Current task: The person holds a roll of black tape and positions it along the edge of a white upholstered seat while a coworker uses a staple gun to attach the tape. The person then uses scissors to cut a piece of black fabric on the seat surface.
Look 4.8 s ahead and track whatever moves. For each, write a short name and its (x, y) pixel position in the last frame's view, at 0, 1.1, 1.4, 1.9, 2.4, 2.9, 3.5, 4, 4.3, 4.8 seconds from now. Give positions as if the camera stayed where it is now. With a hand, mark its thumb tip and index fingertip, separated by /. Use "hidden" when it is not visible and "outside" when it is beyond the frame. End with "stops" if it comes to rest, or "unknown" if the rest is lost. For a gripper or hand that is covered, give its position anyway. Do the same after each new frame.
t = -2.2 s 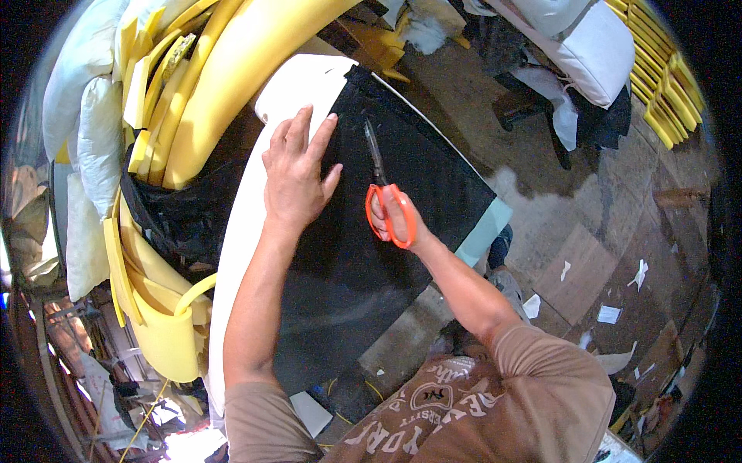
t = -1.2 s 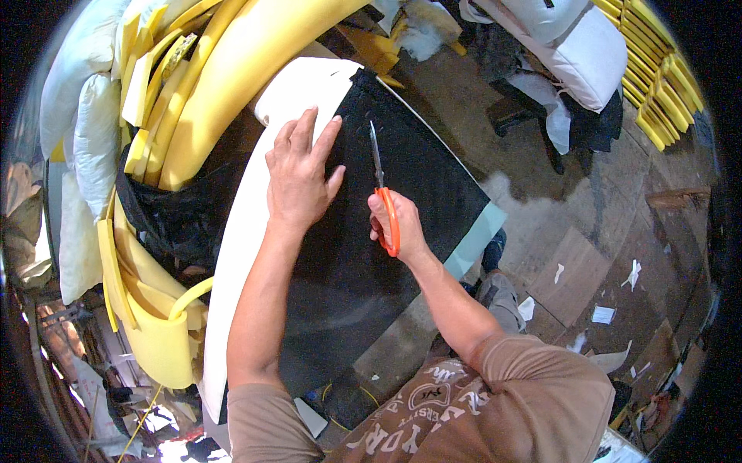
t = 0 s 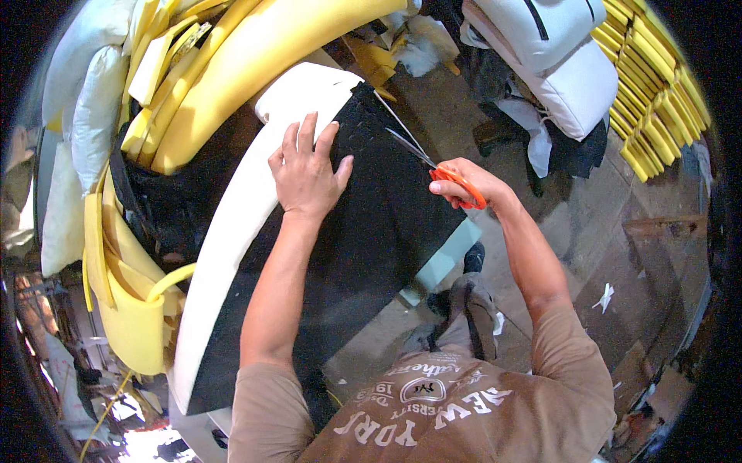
orange-handled scissors: (437, 169) (423, 146) (420, 148) (421, 147) (421, 149) (422, 149) (422, 150) (414, 152) (415, 134) (403, 106)
left hand: (347, 163)/(332, 125) (357, 146)/(328, 128) (356, 146)/(327, 129) (356, 147)/(328, 129) (356, 147)/(331, 131) (356, 147)/(330, 131) (356, 149)/(328, 129) (356, 151)/(328, 130) stops
right hand: (428, 188)/(448, 192) (428, 161)/(438, 163) (427, 160)/(437, 163) (429, 159)/(436, 161) (431, 159)/(438, 165) (430, 155)/(439, 165) (431, 156)/(439, 166) (421, 171)/(430, 160) (424, 154)/(438, 135) (415, 120)/(418, 87)

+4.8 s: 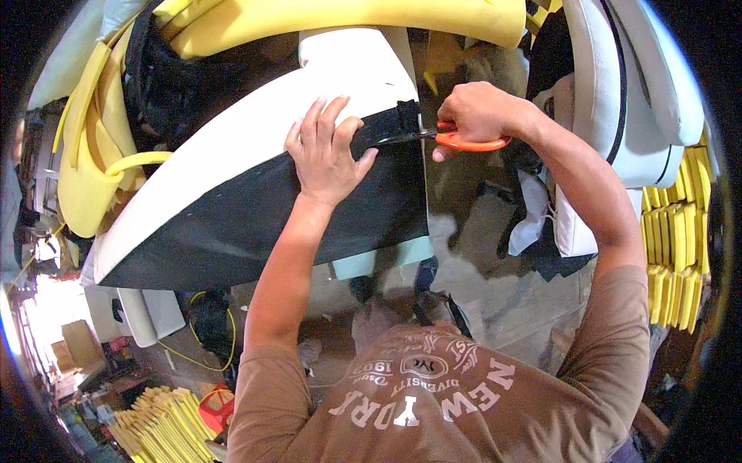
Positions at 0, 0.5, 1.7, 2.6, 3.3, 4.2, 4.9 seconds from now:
orange-handled scissors: (438, 135) (434, 144) (450, 208) (431, 114) (421, 113) (446, 138) (433, 162)
left hand: (369, 151)/(359, 123) (367, 160)/(359, 120) (381, 145)/(380, 147) (380, 144)/(377, 146) (382, 146)/(380, 147) stops
right hand: (439, 159)/(465, 127) (448, 166)/(468, 142) (442, 215)/(456, 231) (448, 98)/(447, 85) (435, 91)/(426, 75) (458, 148)/(465, 125) (423, 170)/(446, 153)

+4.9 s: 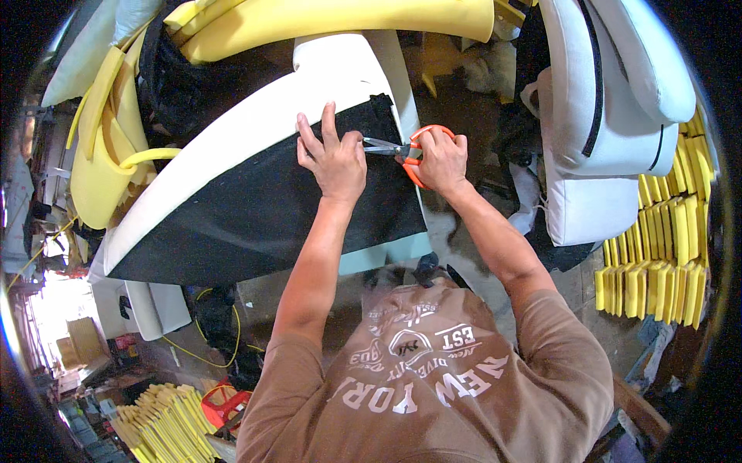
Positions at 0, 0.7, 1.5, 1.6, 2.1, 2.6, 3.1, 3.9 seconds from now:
orange-handled scissors: (409, 150) (398, 150) (474, 274) (482, 285) (466, 275) (443, 263) stops
left hand: (358, 145)/(359, 141) (355, 142)/(356, 139) (339, 319)/(334, 315) (354, 317)/(352, 313) (418, 265)/(412, 251) (405, 243)/(412, 230) (399, 240)/(408, 228) (414, 226)/(413, 232)
right hand: (401, 158)/(421, 142) (398, 156)/(410, 146) (464, 278)/(479, 281) (472, 288)/(486, 290) (457, 279)/(471, 280) (436, 267)/(445, 268) stops

